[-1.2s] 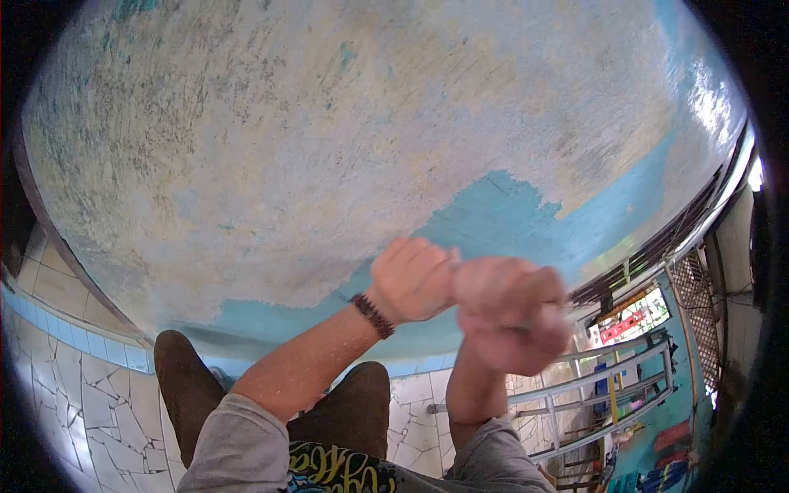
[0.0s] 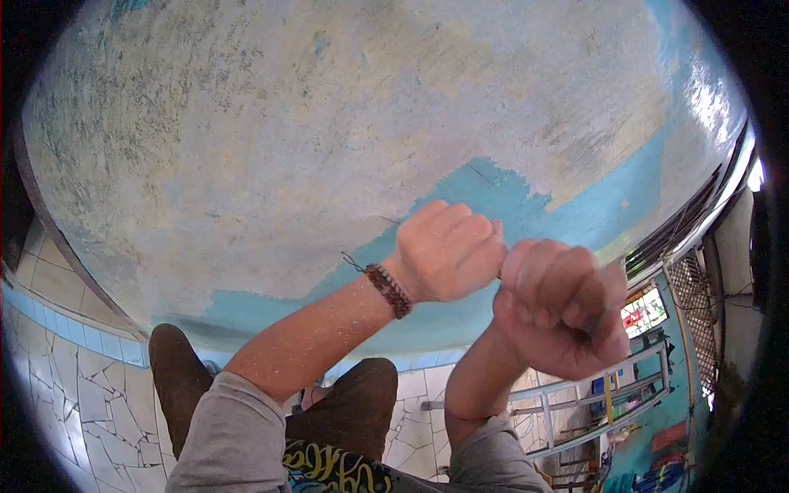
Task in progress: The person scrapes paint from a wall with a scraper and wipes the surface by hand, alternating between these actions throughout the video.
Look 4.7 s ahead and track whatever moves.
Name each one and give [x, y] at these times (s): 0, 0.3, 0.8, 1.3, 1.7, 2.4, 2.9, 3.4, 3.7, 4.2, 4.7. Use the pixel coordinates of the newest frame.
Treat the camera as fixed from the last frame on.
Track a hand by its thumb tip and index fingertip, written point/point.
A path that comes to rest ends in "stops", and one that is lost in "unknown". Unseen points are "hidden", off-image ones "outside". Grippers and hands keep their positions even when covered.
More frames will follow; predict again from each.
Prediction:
metal paint scraper with pale handle: [501, 271] [502, 289] [477, 294] [455, 295] [460, 277] [399, 288] [427, 275] [453, 277] [411, 294] [435, 295] [424, 290]
left hand: [489, 234]/[489, 246] [492, 248]/[484, 264] [473, 257]/[463, 267] [450, 272]/[441, 270] [458, 260]/[451, 265] [412, 265]/[403, 275] [430, 253]/[422, 268] [449, 248]/[437, 263] [420, 273]/[412, 284] [437, 271]/[426, 283] [422, 269]/[415, 283]
right hand: [623, 322]/[572, 323] [607, 325]/[560, 331] [579, 335]/[538, 335] [548, 313]/[511, 322] [575, 299]/[539, 314] [482, 292]/[457, 311] [519, 306]/[486, 314] [565, 324]/[509, 338] [490, 301]/[462, 318] [515, 329]/[482, 338] [506, 332]/[469, 337]

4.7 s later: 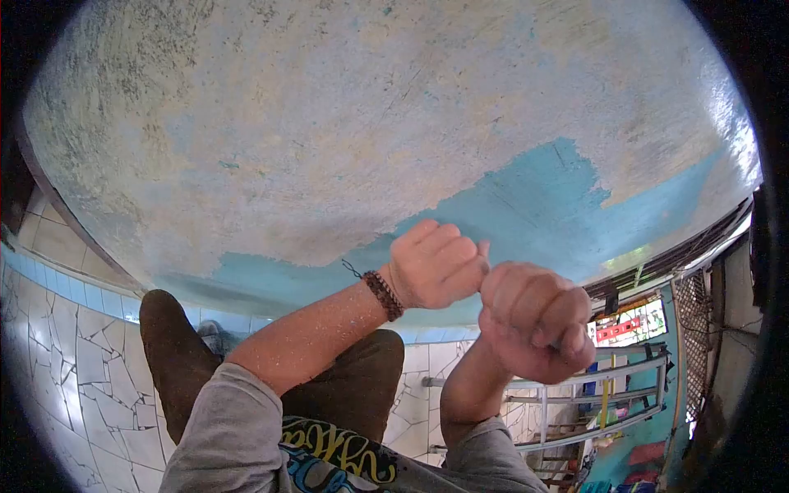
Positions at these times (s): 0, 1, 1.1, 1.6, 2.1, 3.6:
metal paint scraper with pale handle: [481, 279] [410, 292] [442, 295] [444, 296] [410, 293] [308, 374]
left hand: [471, 250]/[464, 267] [419, 266]/[411, 279] [445, 268]/[434, 285] [444, 263]/[432, 279] [418, 270]/[406, 282] [315, 377]/[316, 369]
right hand: [580, 344]/[532, 342] [465, 320]/[440, 322] [509, 345]/[475, 341] [510, 364]/[483, 360] [415, 345]/[414, 340] [328, 408]/[322, 395]

